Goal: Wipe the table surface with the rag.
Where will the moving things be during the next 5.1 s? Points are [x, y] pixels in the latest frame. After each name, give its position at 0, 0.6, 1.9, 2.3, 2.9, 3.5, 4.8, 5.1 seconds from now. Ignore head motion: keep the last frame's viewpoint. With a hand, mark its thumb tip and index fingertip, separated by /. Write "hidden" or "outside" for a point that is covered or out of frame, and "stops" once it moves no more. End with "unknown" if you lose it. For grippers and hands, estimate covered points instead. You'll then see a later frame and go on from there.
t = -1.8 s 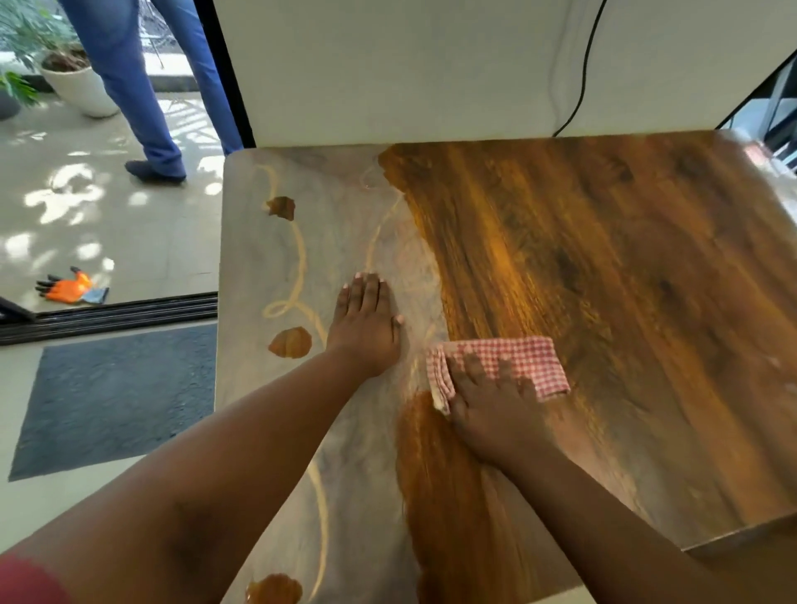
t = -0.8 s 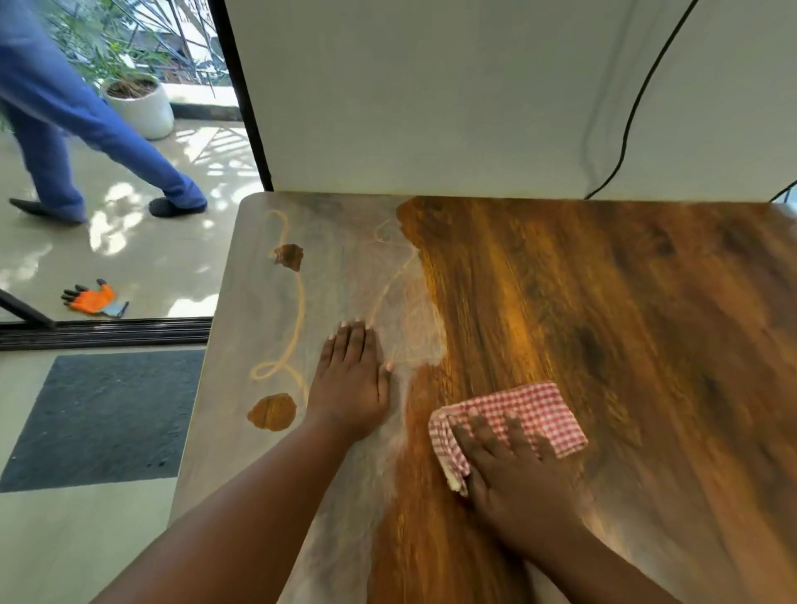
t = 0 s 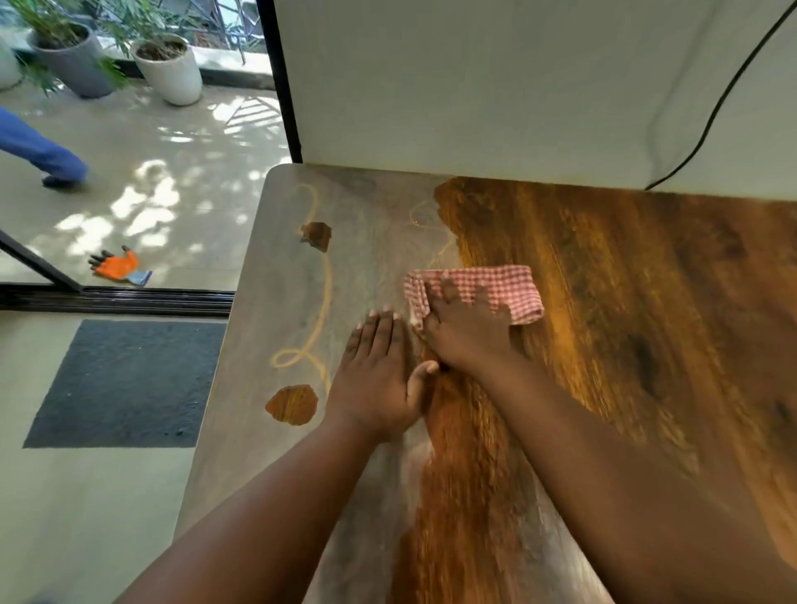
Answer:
red and white checkered rag: [474, 294] [479, 275] [476, 221] [452, 195] [476, 192] [427, 185] [397, 256] [398, 250]
left hand: [429, 357]/[394, 310] [380, 263]/[378, 248] [395, 242]/[382, 212] [393, 241]/[379, 206] [393, 241]/[377, 208] [393, 241]/[377, 206] [314, 261]/[290, 221] [310, 260]/[288, 221]
right hand: [421, 312]/[426, 279] [430, 294]/[433, 262] [434, 230]/[440, 208] [415, 210]/[415, 186] [431, 193]/[444, 175] [388, 198]/[393, 177] [360, 287]/[351, 254] [341, 274]/[349, 240]

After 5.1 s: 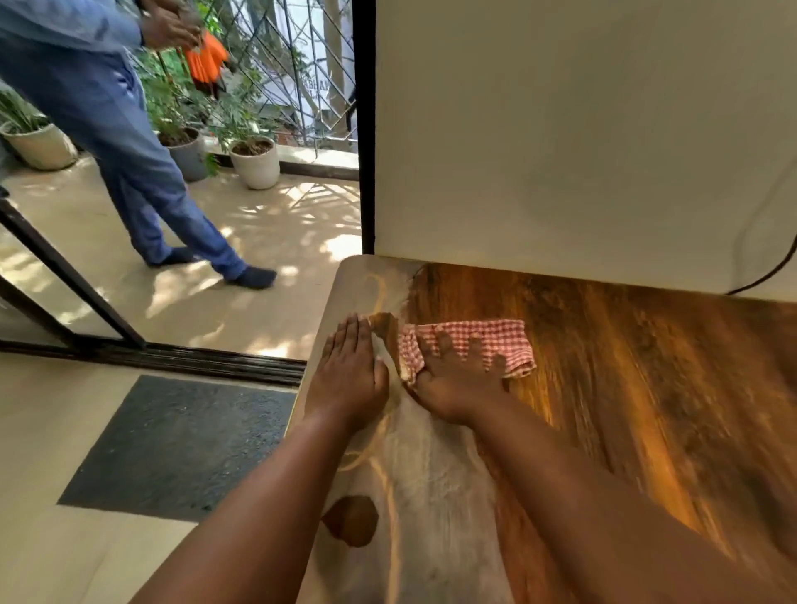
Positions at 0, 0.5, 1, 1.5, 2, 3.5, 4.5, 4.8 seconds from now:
red and white checkered rag: [467, 349] [482, 394] [483, 489] [527, 566] outside outside outside outside
left hand: [379, 353]/[360, 312] [376, 354]/[362, 315] [383, 357]/[373, 317] [359, 463]/[347, 406] [332, 544]/[309, 470] [300, 602]/[277, 527] outside/[266, 588] outside/[267, 581]
right hand: [407, 370]/[416, 334] [420, 414]/[429, 371] [418, 518]/[420, 455] [451, 586]/[462, 514] outside outside outside outside

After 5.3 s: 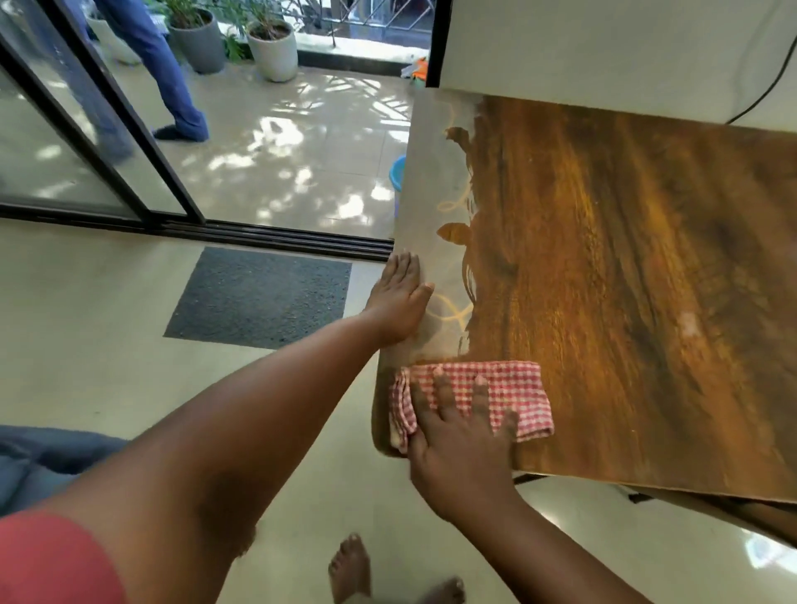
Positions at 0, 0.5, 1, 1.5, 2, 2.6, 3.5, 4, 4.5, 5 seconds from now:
red and white checkered rag: [471, 402] [493, 406] [487, 361] [512, 318] [490, 306] [482, 258] [467, 248] [445, 251] [444, 232] [462, 177]
left hand: [425, 282]/[410, 255] [426, 295]/[413, 260] [425, 289]/[416, 259] [421, 244]/[409, 262] [426, 224]/[418, 235] [439, 199]/[441, 190] [451, 177]/[443, 148] [453, 173]/[444, 150] [453, 173]/[444, 149] [437, 117]/[431, 129]
right hand: [413, 423]/[411, 373] [440, 424]/[444, 373] [440, 378]/[440, 333] [466, 340]/[464, 300] [450, 339]/[440, 300] [435, 274]/[438, 241] [419, 265]/[421, 238] [400, 271]/[401, 257] [401, 249]/[402, 219] [416, 184]/[422, 163]

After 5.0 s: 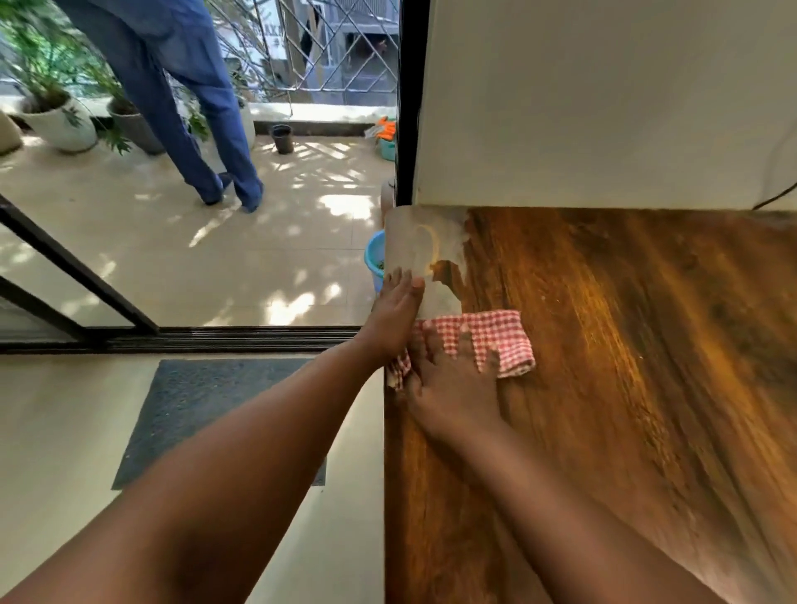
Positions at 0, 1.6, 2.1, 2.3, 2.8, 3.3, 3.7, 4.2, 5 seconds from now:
red and white checkered rag: [463, 346] [476, 256] [477, 251] [440, 225] [432, 222] [482, 225] [449, 220] [425, 280] [456, 570]
left hand: [421, 276]/[412, 270] [373, 266]/[405, 277] [381, 279]/[392, 292] unknown
right hand: [403, 365]/[407, 325] [430, 269]/[428, 245] [441, 268]/[434, 240] [395, 236]/[395, 215] [384, 223]/[390, 202] [435, 215]/[451, 202] [411, 227]/[410, 205] [387, 300]/[378, 270] outside/[373, 550]

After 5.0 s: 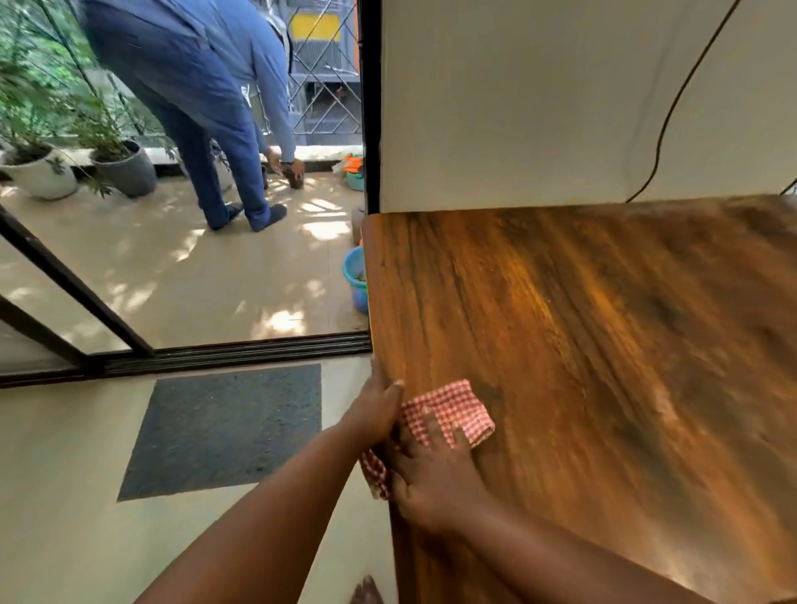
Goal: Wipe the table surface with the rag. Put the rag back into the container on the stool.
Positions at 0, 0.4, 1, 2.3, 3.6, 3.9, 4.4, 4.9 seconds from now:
red and white checkered rag: [430, 430] [480, 578] outside outside outside outside outside outside
left hand: [401, 375]/[384, 350] [443, 515]/[394, 465] outside/[430, 571] outside outside outside outside outside
right hand: [387, 466]/[374, 429] outside/[414, 591] outside outside outside outside outside outside

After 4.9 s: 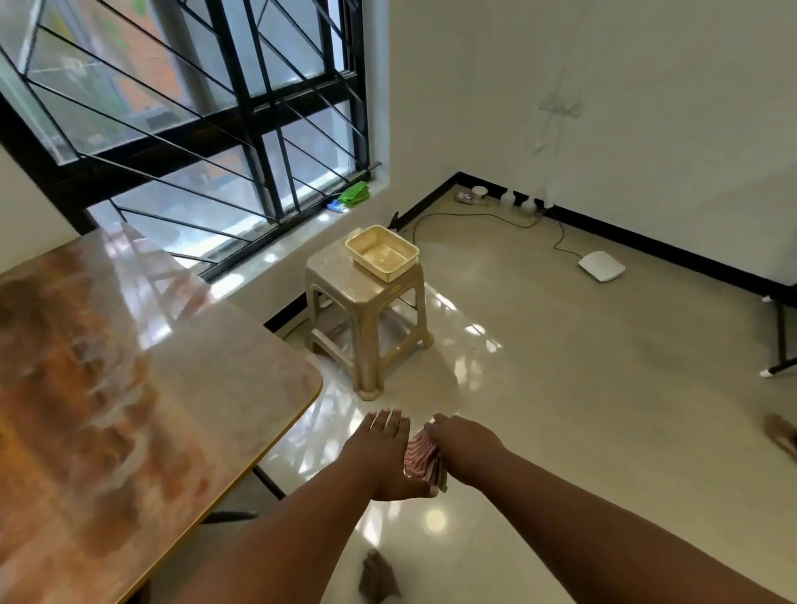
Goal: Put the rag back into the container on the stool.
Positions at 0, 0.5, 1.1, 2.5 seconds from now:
red and white checkered rag: [425, 460] [416, 349] [419, 263] [388, 242]
left hand: [437, 488]/[408, 408] [424, 360]/[403, 311] [418, 272]/[416, 261] [379, 243]/[378, 238]
right hand: [440, 442]/[426, 423] [427, 339]/[418, 328] [429, 256]/[416, 256] [388, 249]/[388, 255]

